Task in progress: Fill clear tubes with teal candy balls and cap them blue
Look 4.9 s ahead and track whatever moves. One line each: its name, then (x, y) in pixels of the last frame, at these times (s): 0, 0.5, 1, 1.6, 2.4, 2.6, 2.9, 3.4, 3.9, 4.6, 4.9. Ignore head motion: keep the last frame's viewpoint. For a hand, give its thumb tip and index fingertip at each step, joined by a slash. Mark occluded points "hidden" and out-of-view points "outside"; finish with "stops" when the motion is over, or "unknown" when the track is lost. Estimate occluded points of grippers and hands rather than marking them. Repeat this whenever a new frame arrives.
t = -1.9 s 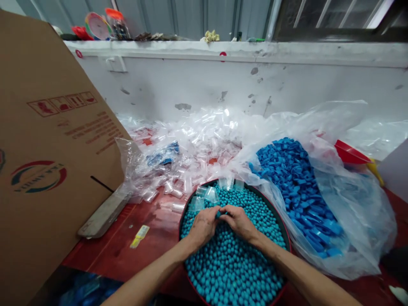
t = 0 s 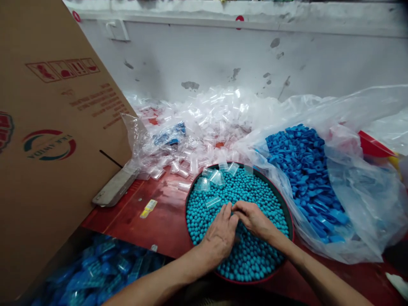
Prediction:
bunch of clear plastic tubes: (235, 218) (232, 229) (219, 229) (220, 206) (229, 211) (234, 217) (231, 218) (223, 222) (228, 212) (231, 220) (231, 226)
left hand: (234, 236)/(239, 219) (231, 240)/(235, 217) (222, 238)/(221, 222) (223, 210)/(215, 201) (227, 220)/(233, 202) (227, 228)/(236, 203) (231, 233)/(232, 199) (228, 243)/(233, 215) (226, 226)/(227, 208) (232, 241)/(229, 205) (229, 237)/(230, 211)
right hand: (237, 214)/(233, 219) (235, 223)/(232, 226) (216, 200)/(213, 202) (229, 206)/(226, 194) (233, 217)/(228, 201) (236, 222)/(227, 210) (237, 220)/(226, 212) (205, 190)/(199, 187) (228, 196)/(223, 191) (233, 202)/(226, 203) (224, 178)/(220, 171)

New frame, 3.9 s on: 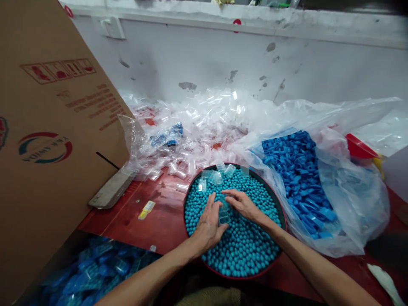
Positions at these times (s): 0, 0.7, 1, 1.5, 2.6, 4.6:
bunch of clear plastic tubes: (224, 212) (227, 219) (227, 225) (226, 213) (206, 207) (225, 210)
left hand: (223, 225)/(223, 208) (229, 240)/(226, 205) (225, 236)/(227, 211) (227, 228)/(229, 201) (208, 218)/(205, 192) (236, 211)/(236, 195)
right hand: (225, 197)/(220, 192) (229, 203)/(223, 203) (221, 179)/(217, 173) (231, 199)/(228, 202) (213, 237)/(211, 232) (234, 193)/(229, 186)

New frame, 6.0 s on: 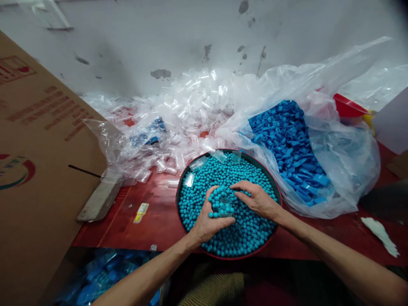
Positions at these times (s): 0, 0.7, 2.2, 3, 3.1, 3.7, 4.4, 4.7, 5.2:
bunch of clear plastic tubes: (221, 204) (232, 220) (232, 223) (237, 225) (238, 227) (231, 234) (231, 233) stops
clear plastic tube: (189, 179) (189, 179) (189, 179) (189, 179) (189, 179) (189, 179) (224, 169) (240, 169) (235, 198)
left hand: (233, 221)/(220, 190) (240, 246)/(225, 197) (238, 233)/(238, 216) (234, 235)/(234, 211) (234, 238)/(237, 217) (237, 252)/(239, 230) (235, 245)/(238, 228) (234, 243)/(238, 228) (234, 238)/(238, 229)
right hand: (236, 195)/(230, 190) (238, 219)/(232, 209) (243, 193)/(237, 196) (241, 213)/(240, 214) (241, 217)/(240, 219) (226, 203)/(229, 209) (221, 177)/(220, 166) (239, 176)/(236, 165) (238, 207)/(231, 199)

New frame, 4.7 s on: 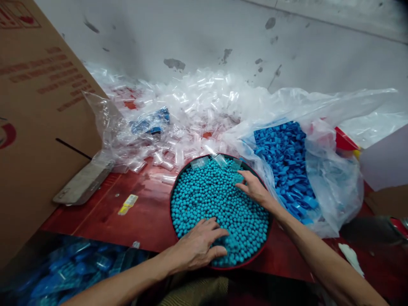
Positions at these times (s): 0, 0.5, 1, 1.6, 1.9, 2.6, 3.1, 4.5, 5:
bunch of clear plastic tubes: (224, 241) (225, 240) (220, 219) (230, 235) (229, 234) (231, 239) (229, 238) (234, 233) (233, 228)
clear plastic tube: (239, 178) (230, 206) (227, 216) hidden hidden hidden hidden hidden hidden
clear plastic tube: (220, 161) (220, 161) (220, 161) (220, 161) (220, 161) (220, 161) (220, 161) (222, 167) (234, 210)
left hand: (226, 254)/(230, 238) (226, 249)/(229, 239) (223, 227)/(223, 210) (234, 246)/(237, 228) (234, 245)/(237, 228) (238, 251)/(238, 239) (233, 249)/(234, 234) (238, 243)/(244, 230) (235, 238)/(239, 229)
right hand: (236, 185)/(235, 173) (231, 217)/(225, 207) (231, 223)/(222, 217) (235, 160)/(241, 161) (233, 182)/(232, 182) (227, 183)/(226, 176) (238, 212)/(235, 206) (227, 176)/(220, 169) (240, 218)/(232, 206)

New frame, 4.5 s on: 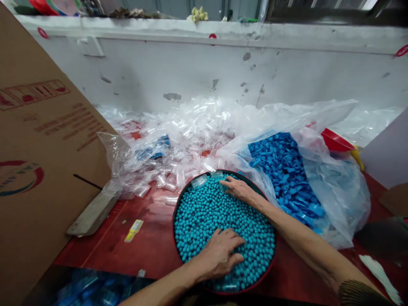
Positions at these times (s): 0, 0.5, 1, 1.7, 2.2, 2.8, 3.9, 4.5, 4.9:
bunch of clear plastic tubes: (238, 250) (238, 245) (237, 247) (239, 241) (242, 244) (242, 248) (238, 244) (245, 237) (247, 237)
clear plastic tube: (222, 182) (238, 225) hidden hidden hidden hidden hidden hidden hidden
left hand: (244, 261)/(249, 246) (241, 255)/(244, 245) (240, 255)/(242, 247) (245, 253)/(245, 222) (246, 254)/(249, 237) (247, 256)/(251, 245) (244, 257)/(241, 243) (249, 254)/(246, 222) (251, 258)/(251, 227)
right hand: (228, 191)/(220, 184) (244, 233)/(236, 221) (244, 213)/(239, 202) (243, 249)/(236, 244) (218, 179)/(215, 176) (234, 201)/(229, 190) (244, 219)/(233, 210) (255, 231)/(239, 212) (255, 242)/(238, 221)

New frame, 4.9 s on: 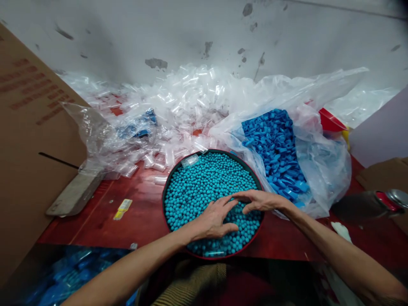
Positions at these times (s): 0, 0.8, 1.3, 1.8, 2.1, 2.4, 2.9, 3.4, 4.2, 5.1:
bunch of clear plastic tubes: (235, 214) (231, 223) (232, 221) (233, 220) (233, 220) (234, 216) (238, 215) (235, 218) stops
clear plastic tube: (190, 161) (190, 161) (190, 161) (190, 161) (190, 161) (190, 161) (190, 161) (190, 161) (192, 163) (227, 164)
left hand: (238, 232)/(239, 205) (239, 237)/(241, 213) (239, 234)/(241, 212) (239, 233)/(241, 212) (238, 232)/(239, 213) (237, 233)/(235, 213) (240, 232)/(242, 202) (244, 234)/(244, 207) stops
right hand: (242, 218)/(227, 200) (195, 175)/(192, 167) (229, 179)/(223, 170) (234, 181)/(228, 167) (238, 197)/(226, 186) (245, 206)/(233, 193) (245, 216)/(235, 202) (221, 171)/(216, 172) (194, 167)/(192, 160) (226, 169)/(224, 157)

